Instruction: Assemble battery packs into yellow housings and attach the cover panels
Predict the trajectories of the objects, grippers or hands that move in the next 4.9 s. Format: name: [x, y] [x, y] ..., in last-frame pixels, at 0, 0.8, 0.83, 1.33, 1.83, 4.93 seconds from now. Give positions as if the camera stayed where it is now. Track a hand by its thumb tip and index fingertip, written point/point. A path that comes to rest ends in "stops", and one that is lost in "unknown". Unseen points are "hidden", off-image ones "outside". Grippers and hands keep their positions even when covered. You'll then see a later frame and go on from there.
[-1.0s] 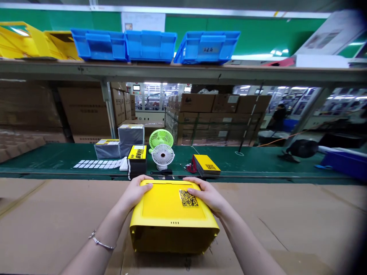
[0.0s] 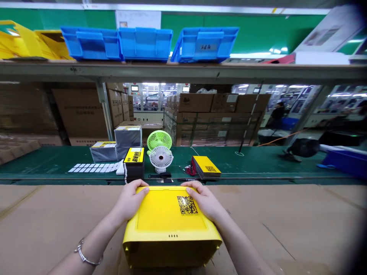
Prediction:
yellow plastic housing: [172, 227] [172, 229] [172, 230] [175, 242] stops
yellow cover label with Chinese lettering: [134, 155] [129, 161] [126, 161] [158, 219] outside [145, 227]
white adhesive backing sheet with blue print: hidden hidden hidden [157, 224] outside hidden
left hand: [148, 187]/[150, 190] [119, 168]/[125, 165] [118, 166]/[123, 162] [135, 189]/[131, 168] [175, 262]/[177, 229] [117, 197]/[151, 183]
right hand: [187, 188]/[183, 187] [184, 191]/[183, 188] [184, 191]/[183, 188] [195, 188]/[191, 183] [180, 231]/[179, 229] [237, 267]/[247, 241]

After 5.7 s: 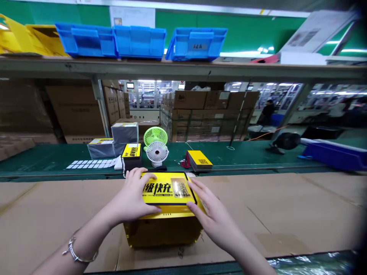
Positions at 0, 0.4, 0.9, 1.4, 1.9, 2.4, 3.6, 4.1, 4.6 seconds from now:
yellow plastic housing: [164, 214] [164, 214] [164, 214] [164, 214] [164, 214] [164, 214] [164, 214] [167, 209] [172, 210]
yellow cover label with Chinese lettering: [163, 189] [165, 190] [166, 191] [165, 193] [167, 193] [165, 193] [168, 193] [165, 193] [169, 175]
left hand: [160, 211]/[157, 180] [166, 214]/[159, 185] [164, 214]/[159, 185] [158, 212]/[157, 182] [159, 200]/[150, 177] [158, 209]/[156, 178] [179, 206]/[169, 178] [142, 202]/[141, 179] [142, 213]/[134, 194]
right hand: [190, 200]/[190, 181] [193, 204]/[190, 189] [195, 205]/[191, 191] [194, 207]/[190, 191] [182, 172]/[180, 175] [179, 199]/[176, 176] [174, 178]/[172, 173] [195, 202]/[191, 178] [204, 209]/[200, 209]

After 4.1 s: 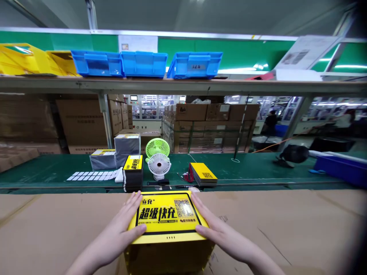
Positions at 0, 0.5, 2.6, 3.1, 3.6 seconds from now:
yellow plastic housing: [169, 235] [174, 235] [321, 202] stops
yellow cover label with Chinese lettering: [167, 212] [171, 192] hidden hidden hidden
yellow QR code panel with wire: [203, 171] [203, 171] [204, 176] [205, 167] [157, 233]
left hand: [143, 223]/[142, 195] [142, 236]/[134, 212] [185, 250]/[186, 241] [184, 248]/[184, 240] [142, 219]/[168, 218]
right hand: [199, 224]/[195, 196] [210, 233]/[205, 232] [203, 186]/[201, 182] [219, 180]/[217, 171] [169, 266]/[162, 251]

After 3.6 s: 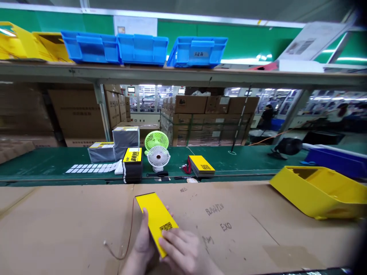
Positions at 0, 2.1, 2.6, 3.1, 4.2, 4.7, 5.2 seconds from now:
yellow QR code panel with wire: [158, 222] [160, 228] [153, 222] [153, 213] [164, 213] stops
left hand: [143, 209]/[168, 207] [144, 209]/[165, 208] [139, 206]/[156, 203] [140, 203]/[138, 197] [140, 203]/[143, 204] stops

